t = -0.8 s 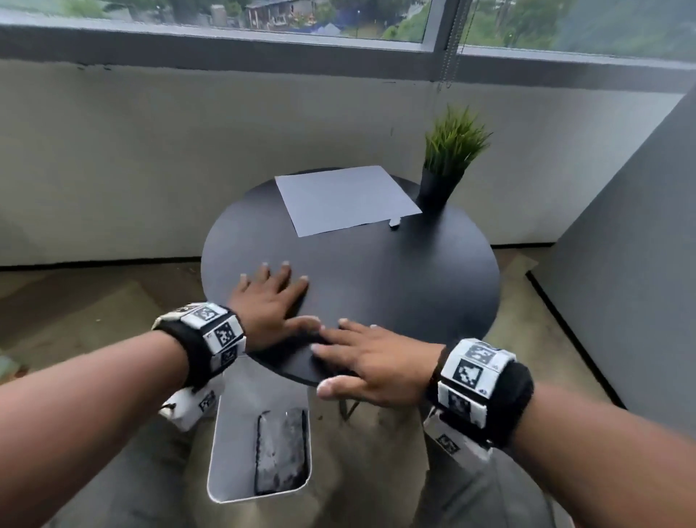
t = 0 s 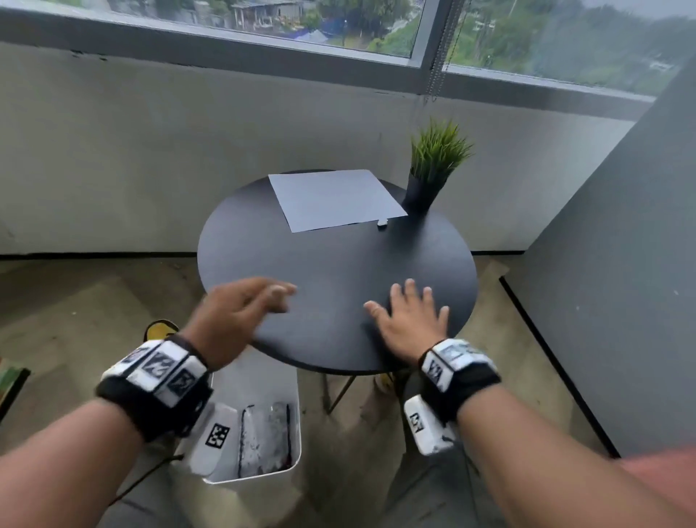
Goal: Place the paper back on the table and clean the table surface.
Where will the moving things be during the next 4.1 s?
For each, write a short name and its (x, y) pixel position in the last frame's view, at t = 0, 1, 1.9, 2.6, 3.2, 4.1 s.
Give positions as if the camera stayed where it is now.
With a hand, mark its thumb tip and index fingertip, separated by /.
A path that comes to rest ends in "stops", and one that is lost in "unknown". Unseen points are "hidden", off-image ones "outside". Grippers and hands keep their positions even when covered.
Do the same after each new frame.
white rectangular waste bin: (253, 414) (251, 401) (223, 407) (207, 383) (214, 385) (216, 392)
left hand: (279, 290)/(293, 292) (233, 405)/(225, 385) (210, 421)/(205, 386) (194, 409)/(188, 365) (197, 414)/(196, 367) (204, 418)/(206, 368)
right hand: (371, 302)/(394, 288) (256, 399)/(287, 342) (252, 354)/(274, 313) (259, 319)/(253, 286) (238, 306)/(239, 268) (230, 394)/(250, 338)

